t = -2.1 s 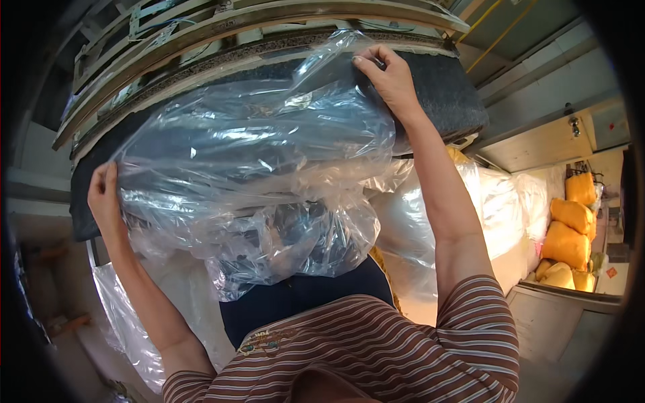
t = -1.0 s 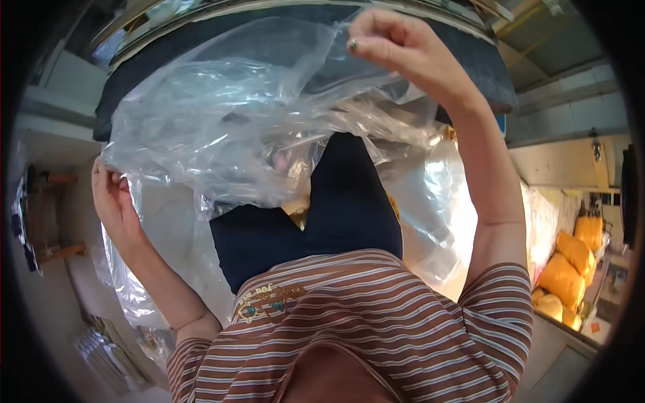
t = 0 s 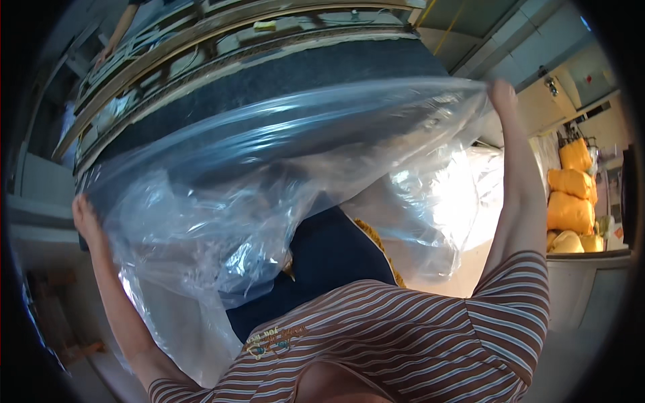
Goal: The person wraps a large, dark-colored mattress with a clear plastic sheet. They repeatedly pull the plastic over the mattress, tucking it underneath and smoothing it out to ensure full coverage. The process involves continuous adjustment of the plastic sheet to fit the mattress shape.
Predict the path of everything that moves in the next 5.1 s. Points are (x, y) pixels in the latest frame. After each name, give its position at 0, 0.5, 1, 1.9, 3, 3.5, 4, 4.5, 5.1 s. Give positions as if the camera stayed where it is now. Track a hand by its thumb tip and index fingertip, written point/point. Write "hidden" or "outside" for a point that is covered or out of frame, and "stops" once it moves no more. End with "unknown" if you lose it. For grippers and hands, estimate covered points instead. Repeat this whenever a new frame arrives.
large clear plastic sheet: (272, 176) (279, 159) (286, 149) (269, 149) (302, 101) (302, 101) (266, 127) (288, 102) (257, 116)
clear plastic sheet: hidden hidden hidden (405, 222) (441, 217) (192, 241) (183, 261) (177, 248) (205, 253)
left hand: (78, 200)/(80, 199) (70, 238)/(67, 240) (105, 159)/(104, 152) (143, 125)/(138, 114) (351, 200)/(346, 191) (82, 242)/(82, 250) (114, 269)/(110, 265) (95, 195)/(97, 196) (97, 255)/(97, 254)
right hand: (484, 80)/(484, 79) (406, 66)/(417, 49) (412, 51)/(422, 45) (418, 186)/(415, 187) (470, 171)/(468, 164) (215, 375)/(206, 362) (188, 207)/(160, 183) (180, 169)/(161, 140) (307, 72)/(314, 50)

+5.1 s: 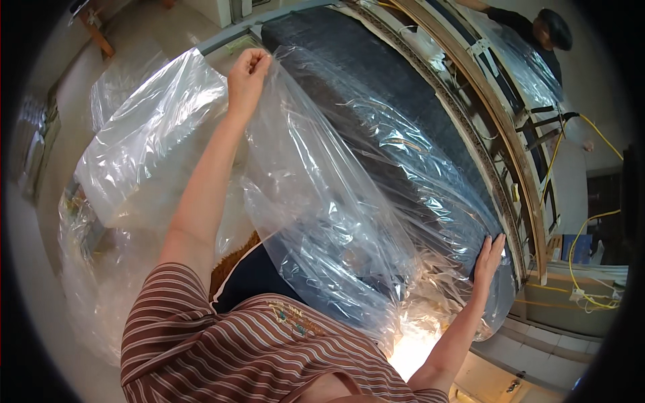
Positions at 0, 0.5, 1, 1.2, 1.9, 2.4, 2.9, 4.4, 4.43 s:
large clear plastic sheet: (413, 176) (419, 173) (421, 191) (421, 198) (382, 180) (391, 206) (404, 245) (387, 215) (375, 213)
clear plastic sheet: (328, 212) (323, 210) (336, 213) (358, 213) (353, 195) (360, 215) (428, 272) (410, 240) (397, 234)
left hand: (269, 59)/(268, 58) (277, 58)/(279, 57) (325, 6)/(324, 9) (342, 11)/(339, 13) (349, 11)/(346, 12) (338, 6)/(336, 3) outside (324, 1)/(321, 3) (340, 11)/(336, 11)
right hand: (490, 240)/(502, 234) (496, 248)/(510, 242) (503, 288)/(507, 293) (508, 291)/(512, 296) (433, 102)/(428, 102) (400, 342)/(399, 337) (515, 334)/(517, 332) (528, 282)/(528, 282) (521, 284)/(521, 286)

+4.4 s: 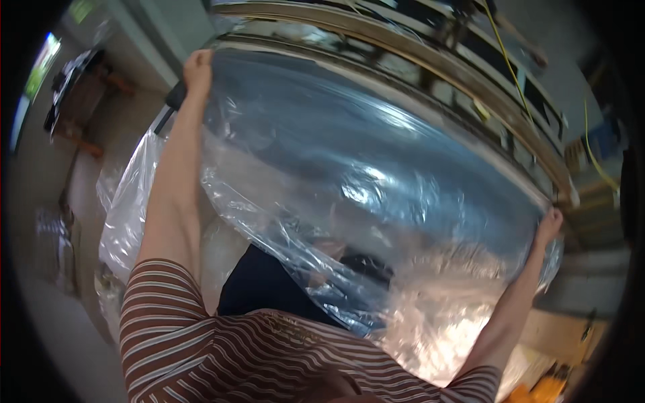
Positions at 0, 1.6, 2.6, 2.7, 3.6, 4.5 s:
large clear plastic sheet: (358, 201) (405, 230) (421, 256) (417, 258) (409, 252) (393, 225)
clear plastic sheet: (348, 217) (391, 240) (403, 269) (399, 271) (389, 264) (378, 243)
left hand: (206, 52)/(207, 52) (153, 56)/(148, 48) (139, 182)/(140, 172) (149, 193)/(151, 183) (162, 172)/(164, 169) (151, 94)/(155, 90)
right hand: (551, 208)/(553, 210) (522, 242)/(534, 233) (521, 215)/(528, 208) (526, 210)/(534, 210) (525, 217)/(527, 216) (558, 172)/(552, 170)

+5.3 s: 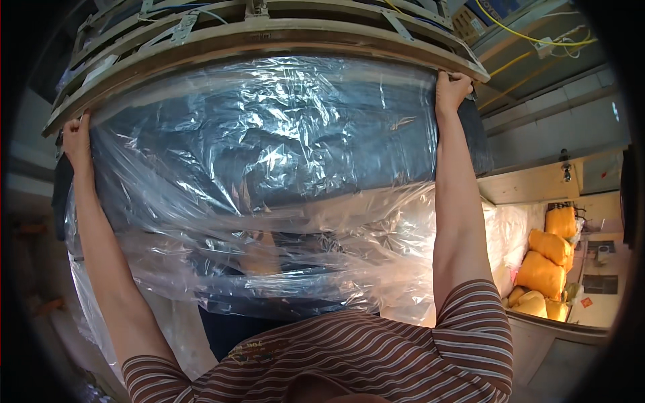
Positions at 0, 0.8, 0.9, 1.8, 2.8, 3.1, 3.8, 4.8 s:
large clear plastic sheet: (277, 186) (275, 204) (272, 211) (229, 225) (285, 257) (314, 284) (325, 303) (278, 294)
clear plastic sheet: (277, 207) (273, 233) (265, 243) hidden hidden hidden hidden hidden
left hand: (85, 114)/(81, 123) (115, 146)/(111, 138) (168, 120)/(161, 106) (144, 278)/(137, 272) (312, 325)/(330, 320) (311, 351)/(296, 347) (290, 327)/(282, 330) unknown
right hand: (441, 70)/(454, 75) (474, 113)/(476, 114) (496, 126)/(507, 119) (310, 81)/(309, 70) (320, 315)/(288, 267) (302, 312)/(300, 304) (308, 334)/(307, 321) (440, 287)/(447, 279)

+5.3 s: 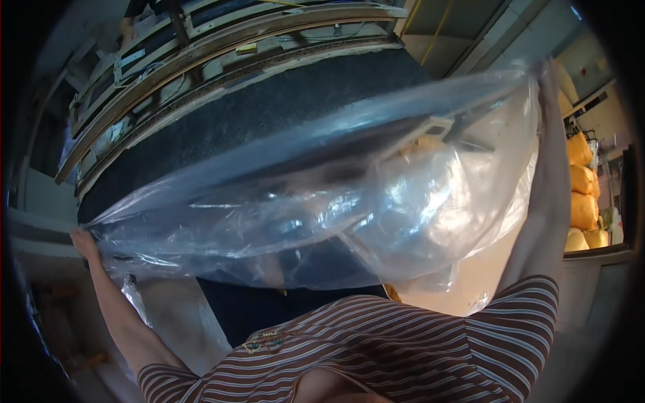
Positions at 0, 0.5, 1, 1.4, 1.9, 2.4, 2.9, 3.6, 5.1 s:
large clear plastic sheet: (322, 196) (313, 191) (240, 202) (234, 195) (165, 223) (176, 235) (255, 219) (267, 194) (232, 204)
left hand: (72, 235)/(71, 237) (74, 257)/(70, 256) (70, 226)/(71, 226) (68, 224)/(70, 223) (65, 225)/(68, 222) (63, 229)/(65, 228) (74, 222)/(73, 222) (71, 239)/(69, 240) (74, 215)/(74, 215)
right hand: (523, 65)/(525, 61) (399, 78)/(401, 67) (378, 49)/(378, 42) (208, 293)/(193, 288) (184, 300)/(186, 291) (362, 159)/(349, 145) (494, 136)/(486, 117) (373, 105)/(376, 87) (383, 47)/(385, 44)

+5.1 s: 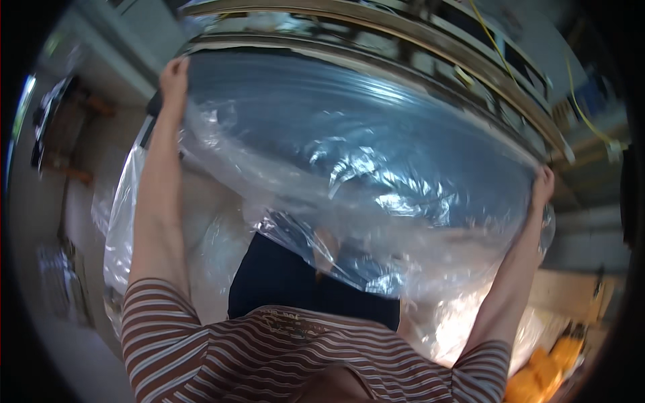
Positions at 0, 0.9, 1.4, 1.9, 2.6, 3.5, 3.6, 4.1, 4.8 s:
large clear plastic sheet: (353, 186) (337, 157) (344, 151) (415, 219) (406, 253) (386, 203) (362, 196) (323, 184) (293, 204)
left hand: (178, 61)/(177, 61) (185, 43)/(186, 47) (179, 40)/(182, 40) (282, 42)/(282, 29) (188, 107)/(187, 108) (168, 90)/(172, 96) (172, 77)/(171, 82) (183, 65)/(183, 67) (187, 59)/(186, 59)
right hand: (545, 163)/(546, 160) (543, 153)/(545, 160) (536, 164)/(536, 167) (522, 200)/(519, 209) (495, 342)/(497, 341) (538, 180)/(538, 177) (545, 190)/(546, 190) (268, 131)/(274, 103) (570, 329)/(564, 313)

